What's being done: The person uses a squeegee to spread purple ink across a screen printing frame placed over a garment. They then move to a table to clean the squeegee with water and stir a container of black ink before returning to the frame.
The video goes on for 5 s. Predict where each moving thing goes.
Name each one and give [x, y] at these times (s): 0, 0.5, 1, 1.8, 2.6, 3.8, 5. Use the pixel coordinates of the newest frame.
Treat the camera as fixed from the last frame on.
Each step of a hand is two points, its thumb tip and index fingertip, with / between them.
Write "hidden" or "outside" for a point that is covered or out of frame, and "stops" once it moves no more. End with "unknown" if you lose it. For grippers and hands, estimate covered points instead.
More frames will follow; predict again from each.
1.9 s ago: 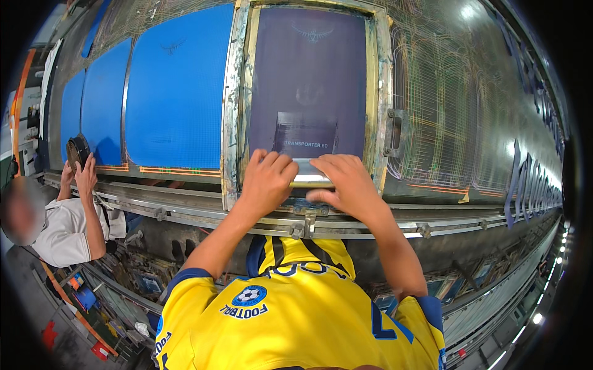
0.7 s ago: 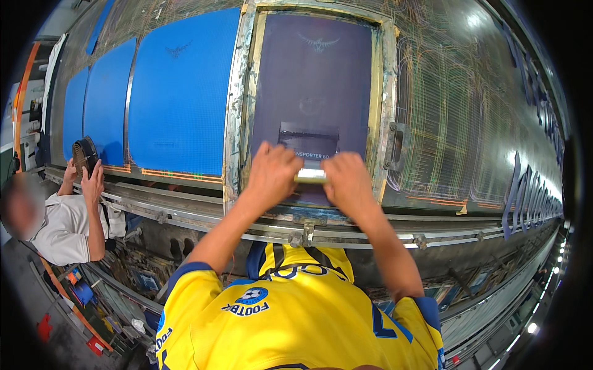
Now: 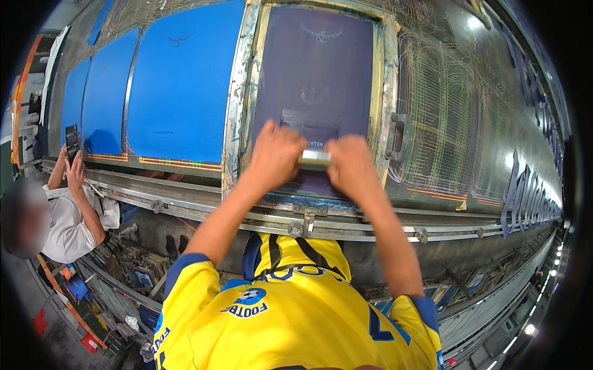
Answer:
screen printing frame with purple mesh: [315, 97] [317, 102] [315, 99] [316, 82] [190, 86] [186, 86] [167, 89]
metal-handled squeegee: [314, 158] [305, 170] [306, 166] [305, 173] [170, 162] [170, 155] [170, 105]
left hand: [295, 157]/[300, 146] [296, 175]/[294, 165] [299, 172]/[296, 160] [286, 177]/[283, 166] [164, 166]/[161, 155] [162, 158]/[162, 148] [162, 114]/[159, 107]
right hand: [331, 162]/[333, 151] [399, 116]/[407, 114] [396, 115]/[395, 116] [417, 90]/[414, 91] [253, 79]/[260, 79] [252, 78]/[261, 78] [183, 111]/[181, 104]

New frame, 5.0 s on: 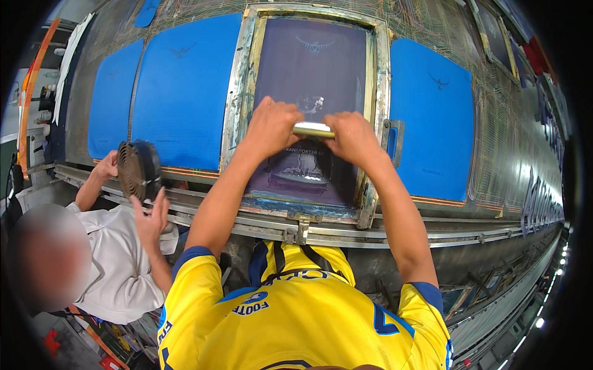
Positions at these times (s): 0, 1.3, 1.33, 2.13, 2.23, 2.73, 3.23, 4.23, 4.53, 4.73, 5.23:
screen printing frame with purple mesh: [309, 109] [318, 106] [316, 105] [188, 97] [187, 100] [191, 99] [180, 98] [180, 98] [180, 98] [180, 98] [190, 98]
metal-handled squeegee: [312, 130] [315, 187] [314, 188] [145, 167] [145, 174] [142, 160] [141, 122] [141, 117] [139, 164] [140, 164] [139, 183]
left hand: [296, 138]/[295, 130] [292, 189]/[296, 179] [292, 190]/[296, 180] [144, 173]/[141, 166] [139, 177]/[136, 170] [136, 162]/[134, 154] [137, 128]/[134, 122] [135, 127]/[132, 121] [136, 165]/[132, 157] [136, 167]/[133, 158] [137, 186]/[132, 179]
right hand: [329, 142]/[330, 133] [402, 119]/[404, 121] [403, 118]/[404, 121] [232, 94]/[239, 97] [222, 92]/[229, 95] [219, 89]/[227, 91] [148, 128]/[147, 119] [152, 125]/[148, 117] [142, 169]/[142, 154] [166, 111]/[178, 96] [216, 90]/[230, 95]

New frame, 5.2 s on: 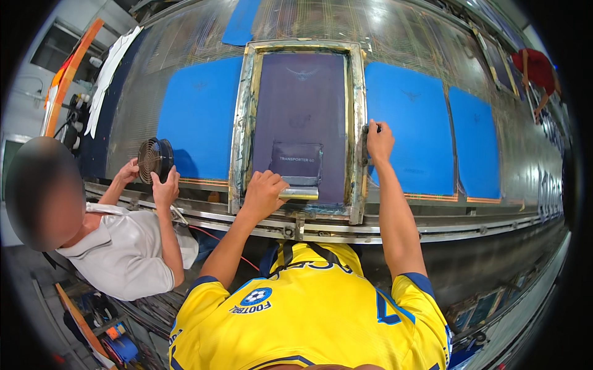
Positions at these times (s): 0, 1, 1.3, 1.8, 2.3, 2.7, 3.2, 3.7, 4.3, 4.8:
screen printing frame with purple mesh: [299, 128] [300, 125] [307, 125] [306, 123] [303, 128] [305, 127] [299, 127] [306, 124] [309, 120] [248, 113]
metal-handled squeegee: [294, 191] [306, 186] [310, 187] [310, 190] [306, 195] [308, 192] [304, 191] [300, 195] [293, 193] [217, 179]
left hand: [286, 196]/[287, 187] [298, 195]/[301, 185] [302, 192]/[304, 183] [303, 194]/[303, 187] [302, 203]/[300, 193] [305, 198]/[301, 189] [299, 195]/[298, 189] [286, 197]/[290, 191] [277, 199]/[283, 190] [210, 183]/[210, 179]
right hand: [372, 119]/[374, 125] [377, 127]/[378, 129] [382, 130]/[381, 132] [382, 133]/[382, 134] [381, 140]/[381, 140] [382, 136]/[382, 135] [377, 131]/[378, 130] [375, 133]/[377, 133] [374, 116]/[375, 122] [297, 109]/[300, 112]

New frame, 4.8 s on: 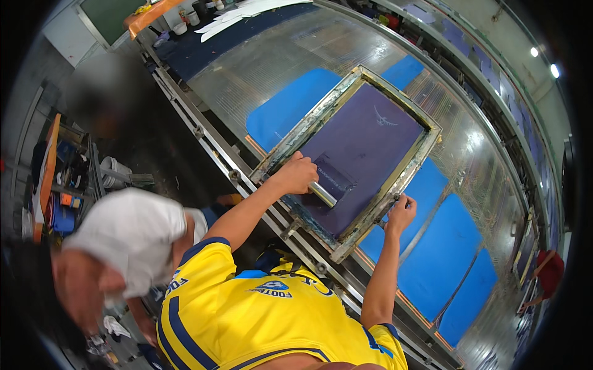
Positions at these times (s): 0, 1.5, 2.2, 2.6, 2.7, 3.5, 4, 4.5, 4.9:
screen printing frame with purple mesh: [355, 159] [344, 149] stops
metal-handled squeegee: [319, 192] [343, 137] [349, 131] [345, 135] [351, 130] [326, 154] [350, 136] [332, 150] [328, 156]
left hand: [310, 190]/[313, 187] [331, 134]/[337, 128] [335, 130]/[341, 125] [335, 132]/[338, 127] [341, 127]/[342, 123] [311, 151]/[321, 145] [340, 133]/[341, 129] [326, 143]/[331, 139] [315, 153]/[326, 146]
right hand: [406, 194]/[405, 198] [389, 139]/[393, 140] [355, 146]/[358, 138] [353, 146]/[355, 140] [358, 140]/[360, 135] [357, 148]/[367, 146] [370, 131]/[379, 131] [340, 157]/[345, 152] [402, 161]/[411, 164]

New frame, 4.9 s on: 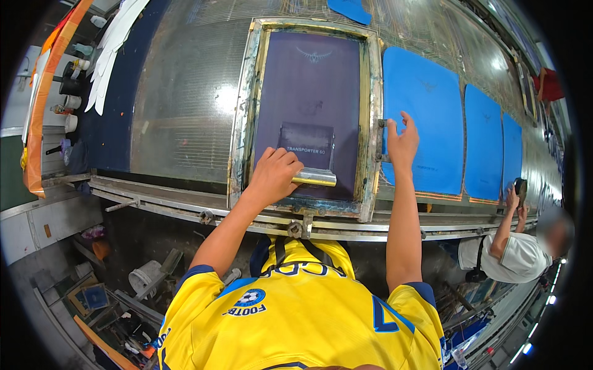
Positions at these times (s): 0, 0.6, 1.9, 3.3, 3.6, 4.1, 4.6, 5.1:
screen printing frame with purple mesh: [309, 113] [310, 110] [315, 109] [49, 255] [46, 263] [60, 292] [80, 324] [114, 362]
metal-handled squeegee: [309, 177] [312, 186] [267, 168] [66, 281] [57, 281] [66, 300] [83, 327] [115, 363]
left hand: [293, 181]/[300, 167] [295, 192]/[305, 179] [262, 173]/[251, 164] [67, 284]/[66, 280] [58, 285]/[58, 281] [66, 302]/[67, 299] [84, 329]/[84, 326] [116, 364]/[116, 363]
right hand: [389, 120]/[399, 114] [394, 117]/[396, 122] [405, 122]/[405, 127] [40, 266]/[39, 260] [32, 259]/[33, 254] [48, 284]/[48, 281] [68, 318]/[69, 317] [101, 358]/[102, 356]

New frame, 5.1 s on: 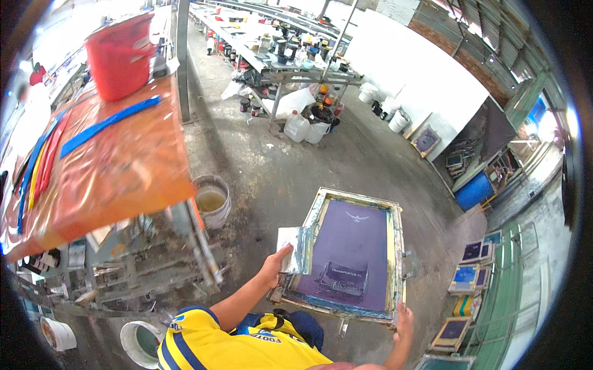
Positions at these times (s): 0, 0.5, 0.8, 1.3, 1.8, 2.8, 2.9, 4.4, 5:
screen printing frame with purple mesh: [347, 256] [340, 133] [321, 104] [309, 90] [303, 92] stops
metal-handled squeegee: [295, 251] [323, 119] [317, 93] [316, 78] [320, 84] [339, 66] [339, 66] [353, 64] [352, 62]
clear plastic ink tub with stirrer: hidden [305, 60] [305, 60] [305, 60] [305, 60] [303, 57] [303, 57] [337, 74] [338, 75]
left hand: [288, 244]/[295, 248] [321, 117]/[323, 120] [315, 90]/[314, 92] [316, 77]/[315, 79] [319, 82]/[318, 84] [313, 54]/[306, 53] [313, 54]/[306, 53] [346, 68]/[343, 66] [346, 70]/[346, 67]
right hand: [399, 303]/[394, 305] [384, 128]/[381, 135] [358, 94]/[356, 100] [340, 79]/[339, 82] [333, 78]/[332, 82] [339, 66]/[337, 67] [340, 66]/[338, 68] [353, 65]/[353, 63] [352, 63]/[351, 61]

